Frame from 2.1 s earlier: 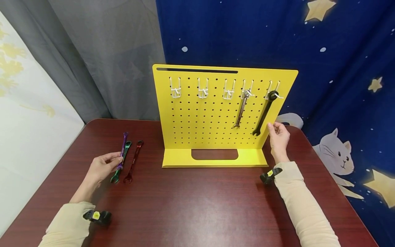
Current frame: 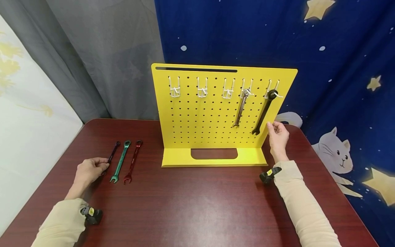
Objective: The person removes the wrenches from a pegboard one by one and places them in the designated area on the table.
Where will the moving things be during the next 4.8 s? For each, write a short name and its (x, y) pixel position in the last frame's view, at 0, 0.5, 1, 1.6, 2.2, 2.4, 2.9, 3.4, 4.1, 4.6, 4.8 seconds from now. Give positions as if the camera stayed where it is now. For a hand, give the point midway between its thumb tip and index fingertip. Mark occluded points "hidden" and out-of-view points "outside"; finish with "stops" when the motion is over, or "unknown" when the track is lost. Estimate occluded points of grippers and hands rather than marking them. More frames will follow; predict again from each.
left hand: (103, 164) (102, 165) (101, 165) (101, 165) (101, 165) (102, 165) (103, 159) (116, 150) (134, 150) (141, 151) (145, 151)

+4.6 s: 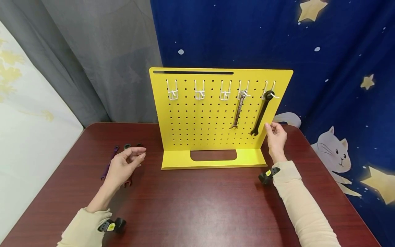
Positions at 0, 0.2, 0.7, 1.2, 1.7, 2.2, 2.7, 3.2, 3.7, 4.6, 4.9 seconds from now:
left hand: (141, 153) (145, 153) (156, 153) (165, 153) (174, 152) (187, 149) (198, 146) (203, 144) (209, 140) (215, 133) (217, 131)

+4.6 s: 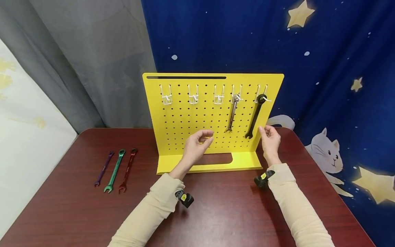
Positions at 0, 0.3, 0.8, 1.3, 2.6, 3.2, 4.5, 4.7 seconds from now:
left hand: (210, 136) (212, 135) (217, 130) (220, 127) (229, 122) (233, 122) (233, 126) (233, 126)

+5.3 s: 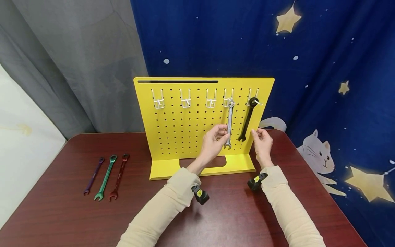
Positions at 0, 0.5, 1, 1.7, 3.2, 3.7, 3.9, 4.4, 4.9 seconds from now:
silver wrench: (230, 126) (231, 128) (231, 129) (231, 128) (203, 143) (194, 148) (191, 149) (181, 152) (172, 155)
left hand: (227, 132) (227, 134) (228, 135) (228, 136) (200, 151) (192, 155) (188, 156) (178, 159) (169, 162)

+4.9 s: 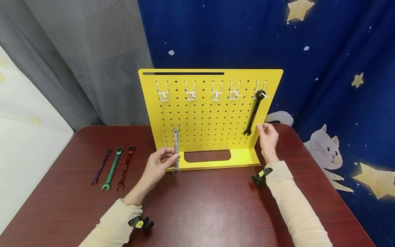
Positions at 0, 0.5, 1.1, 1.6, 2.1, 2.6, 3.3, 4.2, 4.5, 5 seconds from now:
silver wrench: (177, 148) (167, 150) (145, 153) (128, 156) (115, 159) (101, 163) (89, 169) (87, 171) stops
left hand: (174, 156) (164, 157) (142, 159) (125, 161) (112, 163) (97, 165) (83, 172) stops

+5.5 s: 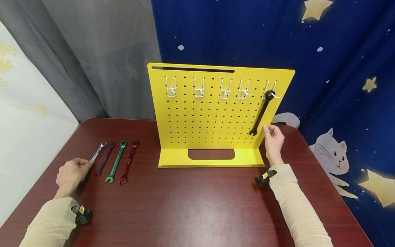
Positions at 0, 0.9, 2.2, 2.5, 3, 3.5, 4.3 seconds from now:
left hand: (85, 165) (84, 164) (84, 164) (84, 163) (96, 155) (121, 153) (145, 153)

